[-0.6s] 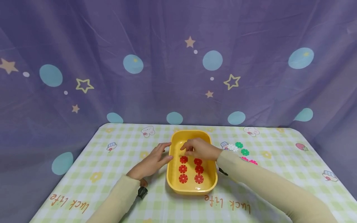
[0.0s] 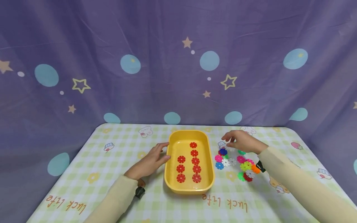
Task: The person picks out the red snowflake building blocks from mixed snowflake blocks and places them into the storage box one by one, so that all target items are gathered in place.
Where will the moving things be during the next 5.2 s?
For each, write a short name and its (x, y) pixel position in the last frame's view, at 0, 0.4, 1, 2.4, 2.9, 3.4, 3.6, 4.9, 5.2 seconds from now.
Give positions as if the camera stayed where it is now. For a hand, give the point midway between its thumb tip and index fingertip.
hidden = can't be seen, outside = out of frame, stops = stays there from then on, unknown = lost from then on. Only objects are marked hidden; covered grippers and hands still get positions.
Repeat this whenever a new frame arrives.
red snowflake block: (221, 153) (222, 154) (226, 152) (199, 149) (184, 153) stops
dark blue snowflake block: (223, 152) (224, 152) (229, 150) hidden (236, 151) stops
right hand: (219, 143) (217, 154) (222, 154) (194, 148) (179, 152) (178, 150) (178, 150) (242, 178) (241, 177)

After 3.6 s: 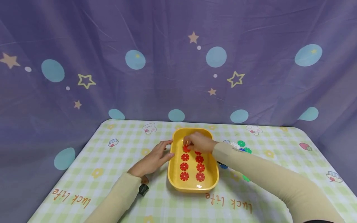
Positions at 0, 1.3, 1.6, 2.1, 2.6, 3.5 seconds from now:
red snowflake block: (253, 178) (253, 178) (252, 175) (248, 172) (239, 172) (204, 144)
right hand: (182, 148) (247, 178) (246, 177) (241, 173) (235, 172) (200, 144)

